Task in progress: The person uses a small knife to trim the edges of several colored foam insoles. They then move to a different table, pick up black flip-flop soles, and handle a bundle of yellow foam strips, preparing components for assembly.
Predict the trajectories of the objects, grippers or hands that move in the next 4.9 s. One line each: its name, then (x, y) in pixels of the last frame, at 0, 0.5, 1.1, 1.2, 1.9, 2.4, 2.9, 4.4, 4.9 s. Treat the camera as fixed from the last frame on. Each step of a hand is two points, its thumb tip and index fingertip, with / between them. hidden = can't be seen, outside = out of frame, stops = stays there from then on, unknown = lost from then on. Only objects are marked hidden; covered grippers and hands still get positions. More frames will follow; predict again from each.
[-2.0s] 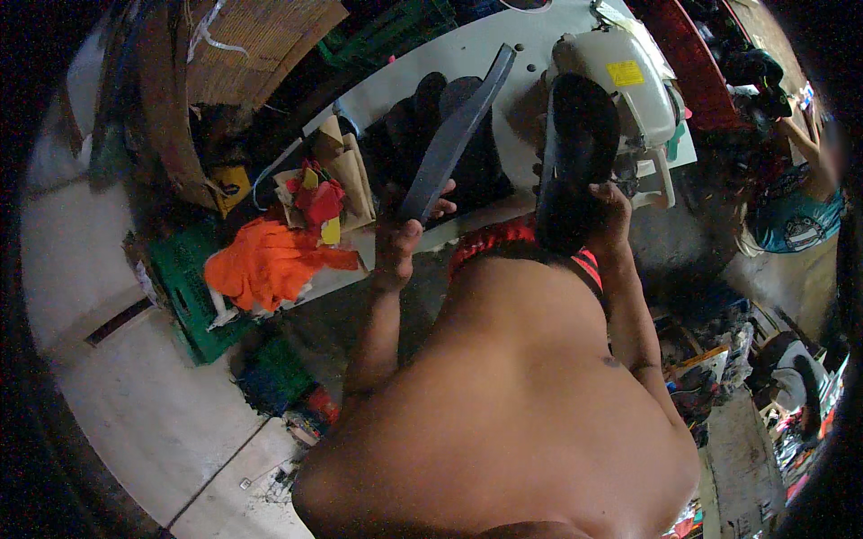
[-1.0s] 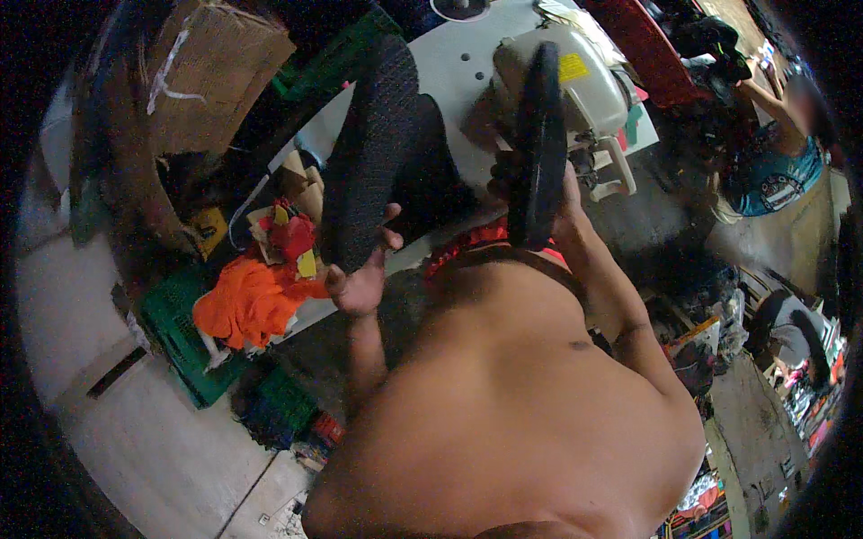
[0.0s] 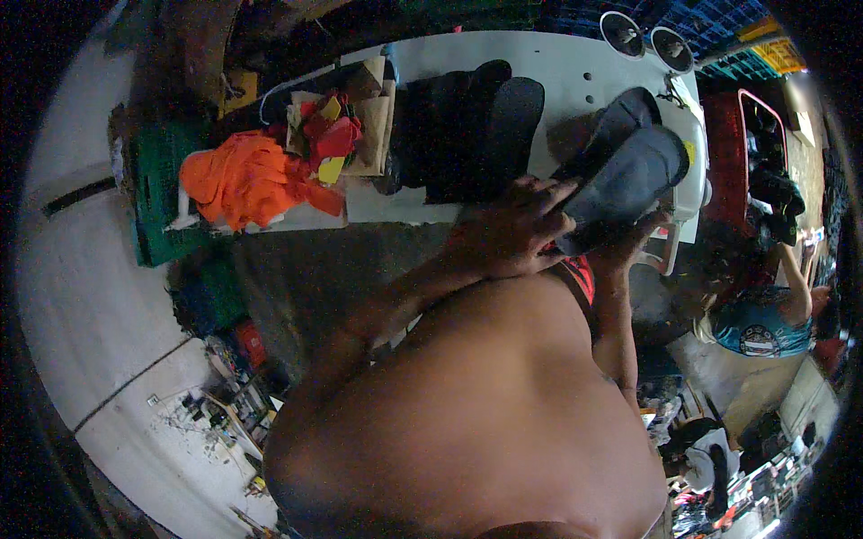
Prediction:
black flip-flop sole: (623, 189) (651, 234) (632, 219) (620, 203) (437, 111) (371, 105) (376, 116) (396, 23) (579, 108)
black flip-flop sole: (610, 137) (652, 189) (616, 169) (600, 153) (460, 100) (396, 119) (392, 124) (668, 289) (666, 327)
left hand: (563, 258)/(570, 221) (428, 158)/(418, 149) (429, 174)/(403, 152) (427, 168)/(399, 149) (419, 183)/(389, 159) (395, 175)/(370, 158) (370, 168)/(355, 156) (333, 74)/(352, 62) (480, 99)/(498, 102)
right hand: (648, 212)/(617, 178) (643, 244)/(645, 229) (611, 251)/(632, 226) (603, 236)/(621, 211) (451, 137)/(478, 120) (388, 140)/(411, 114) (385, 138)/(411, 118) (665, 307)/(659, 286) (662, 335)/(656, 288)

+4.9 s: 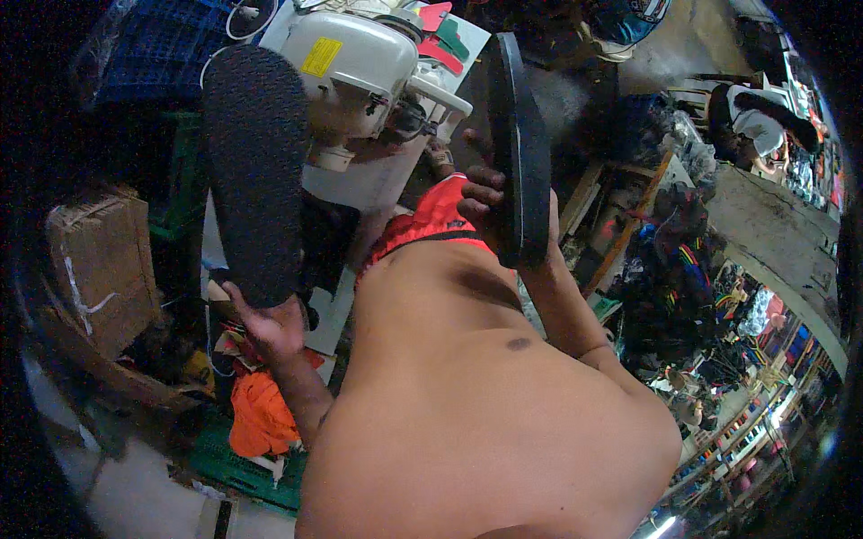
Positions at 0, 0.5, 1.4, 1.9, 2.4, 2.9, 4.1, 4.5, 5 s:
black flip-flop sole: (256, 172) (366, 127) (478, 148) (481, 187) (551, 214) (657, 160) (622, 39) (546, 61) (643, 55)
black flip-flop sole: (519, 151) (510, 150) (506, 154) (509, 160) (557, 188) (660, 143) (630, 24) (647, 35) (653, 49)
left hand: (218, 285)/(237, 249) (321, 238)/(291, 205) (456, 240)/(449, 193) (460, 235)/(424, 151) (540, 206)/(551, 166) (655, 151)/(654, 141) (585, 19)/(577, 11) (512, 43)/(515, 32) (629, 29)/(621, 24)
right hand: (519, 167)/(470, 142) (511, 165)/(461, 139) (499, 173)/(451, 160) (514, 221)/(541, 177) (580, 233)/(606, 206) (669, 199)/(695, 166) (672, 46)/(642, 40) (668, 35)/(637, 39) (679, 57)/(654, 52)

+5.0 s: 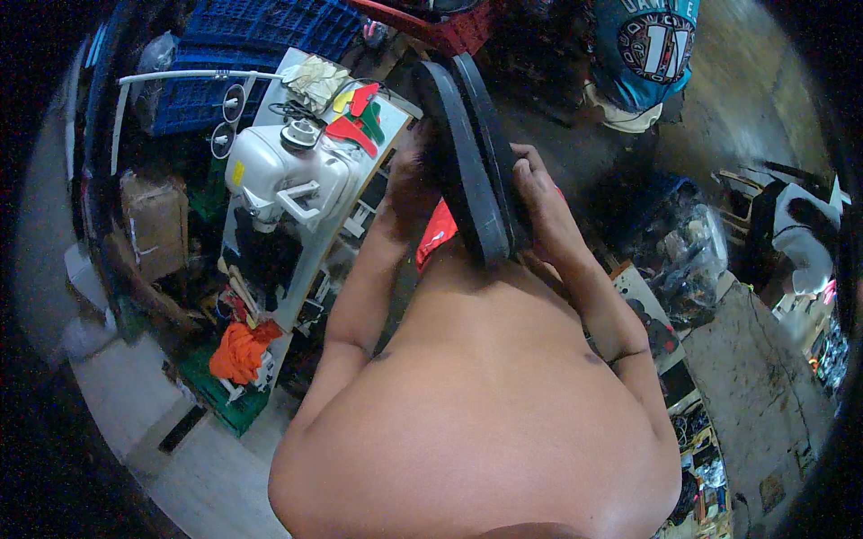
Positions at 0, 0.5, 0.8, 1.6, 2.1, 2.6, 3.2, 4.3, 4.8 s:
black flip-flop sole: (456, 162) (467, 140) (393, 159) (309, 224) (316, 218) (317, 213) (318, 218) hidden (314, 228)
black flip-flop sole: (491, 146) (482, 133) (370, 169) (295, 241) (302, 234) (302, 229) (303, 234) hidden (279, 270)
black flip-flop sole: hidden hidden hidden hidden (222, 320) (222, 320) (216, 304) (159, 336) (269, 332)
black flip-flop sole: hidden hidden hidden hidden hidden hidden (282, 250) (278, 252) (413, 246)
clear plastic bag: hidden hidden hidden (274, 297) (258, 301) (282, 289) (262, 292) stops
left hand: (442, 128)/(460, 115) (391, 115)/(394, 97) (319, 167)/(313, 154) (287, 283)/(286, 296) (268, 300)/(275, 303) (302, 281)/(315, 279) (283, 272)/(292, 266) (281, 296)/(294, 273) (335, 277)/(358, 297)
right hand: (514, 157)/(496, 149) (506, 151)/(535, 107) (422, 177)/(425, 146) (299, 233)/(297, 214) (301, 223)/(303, 203) (304, 222)/(307, 201) (305, 227)/(311, 205) (264, 272)/(282, 236) (392, 262)/(420, 215)

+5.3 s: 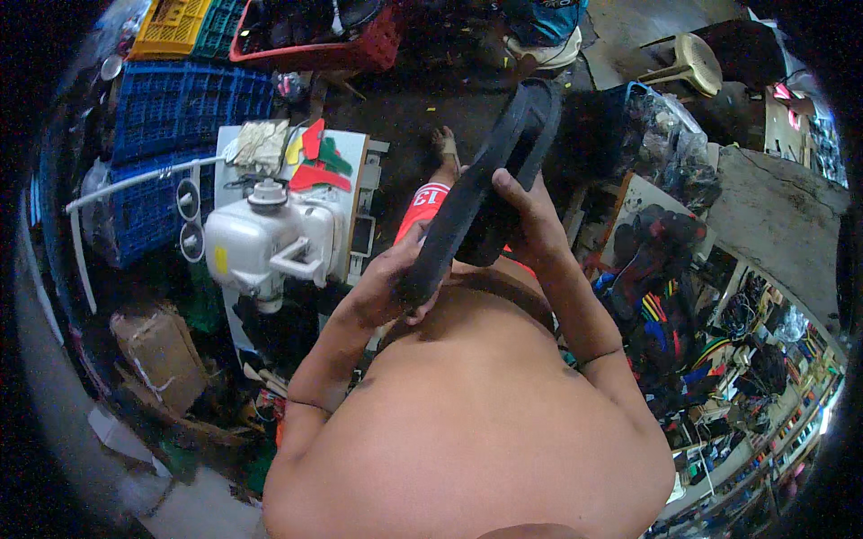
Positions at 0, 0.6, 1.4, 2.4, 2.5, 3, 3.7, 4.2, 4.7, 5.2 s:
black flip-flop sole: (472, 195) hidden hidden (219, 304) (222, 349) (287, 312) (285, 311) (285, 311) (285, 311) hidden
black flip-flop sole: (510, 182) outside outside (229, 281) (225, 329) (291, 307) (290, 312) (290, 312) hidden hidden
black flip-flop sole: hidden hidden hidden (283, 339) (283, 339) (283, 339) (277, 329) (232, 351) (224, 257) (220, 160)
black flip-flop sole: hidden hidden hidden (283, 323) (283, 323) (283, 323) (278, 313) (246, 329) (246, 224) (280, 91)
left hand: (420, 235)/(443, 233) (376, 52)/(400, 49) (398, 2)/(433, 23) (323, 263)/(279, 266) (305, 304)/(272, 311) (330, 285)/(311, 298) (304, 338)/(290, 345) (269, 372)/(259, 354) (261, 319)/(264, 287) (253, 196)/(256, 184)
right hand: (492, 173)/(504, 145) (409, 15)/outside outside (308, 245)/(291, 197) (284, 288)/(260, 254) (271, 282)/(273, 268) (289, 260)/(289, 246) (270, 306)/(264, 275) (228, 275)/(240, 238) (258, 101)/(266, 103)

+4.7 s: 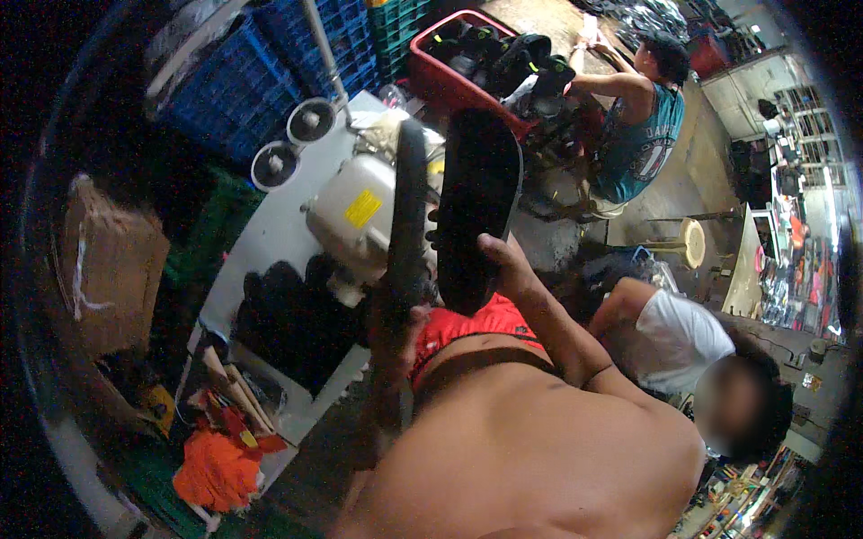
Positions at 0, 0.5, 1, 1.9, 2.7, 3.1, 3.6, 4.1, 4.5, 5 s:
black flip-flop sole: (407, 218) (476, 124) (598, 105) (662, 154) (683, 177) (702, 174) (689, 146) (594, 66) (587, 49) (587, 49)
black flip-flop sole: (477, 209) (544, 126) (601, 114) (660, 173) (696, 199) (710, 205) (691, 159) (595, 71) (586, 56) (586, 56)
left hand: (419, 313)/(405, 280) (498, 192)/(473, 180) (596, 172)/(572, 126) (624, 175)/(613, 170) (644, 171)/(649, 199) (665, 160)/(678, 192) (670, 178)/(655, 169) (592, 92)/(581, 78) (623, 108)/(618, 97) (627, 264)/(624, 261)
right hand: (476, 243)/(445, 215) (563, 137)/(516, 128) (592, 132)/(576, 123) (646, 172)/(657, 173) (687, 199)/(686, 205) (713, 211)/(689, 206) (687, 171)/(670, 177) (634, 210)/(623, 213) (540, 301)/(527, 299) (490, 349)/(483, 347)

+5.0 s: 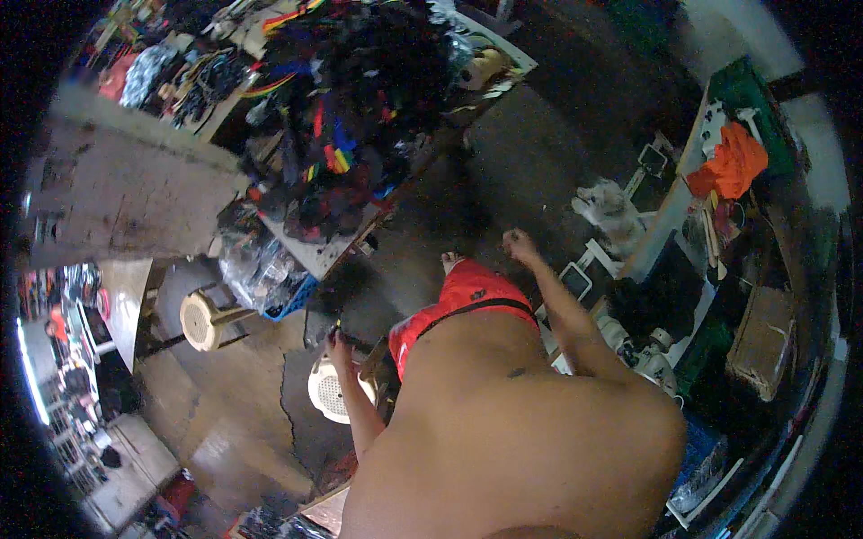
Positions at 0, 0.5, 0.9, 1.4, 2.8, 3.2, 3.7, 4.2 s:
left hand: (336, 330)/(333, 328) (434, 147)/(432, 150) (475, 133)/(468, 135) (453, 138)/(435, 122) (473, 132)/(465, 132) (475, 138)/(459, 125) (483, 119)/(461, 116) (488, 133)/(475, 124)
right hand: (502, 236)/(506, 236) (509, 108)/(502, 115) (477, 83)/(473, 91) (460, 74)/(447, 77) (475, 55)/(466, 69) (474, 55)/(465, 69) (474, 54)/(466, 72) (475, 57)/(478, 77)

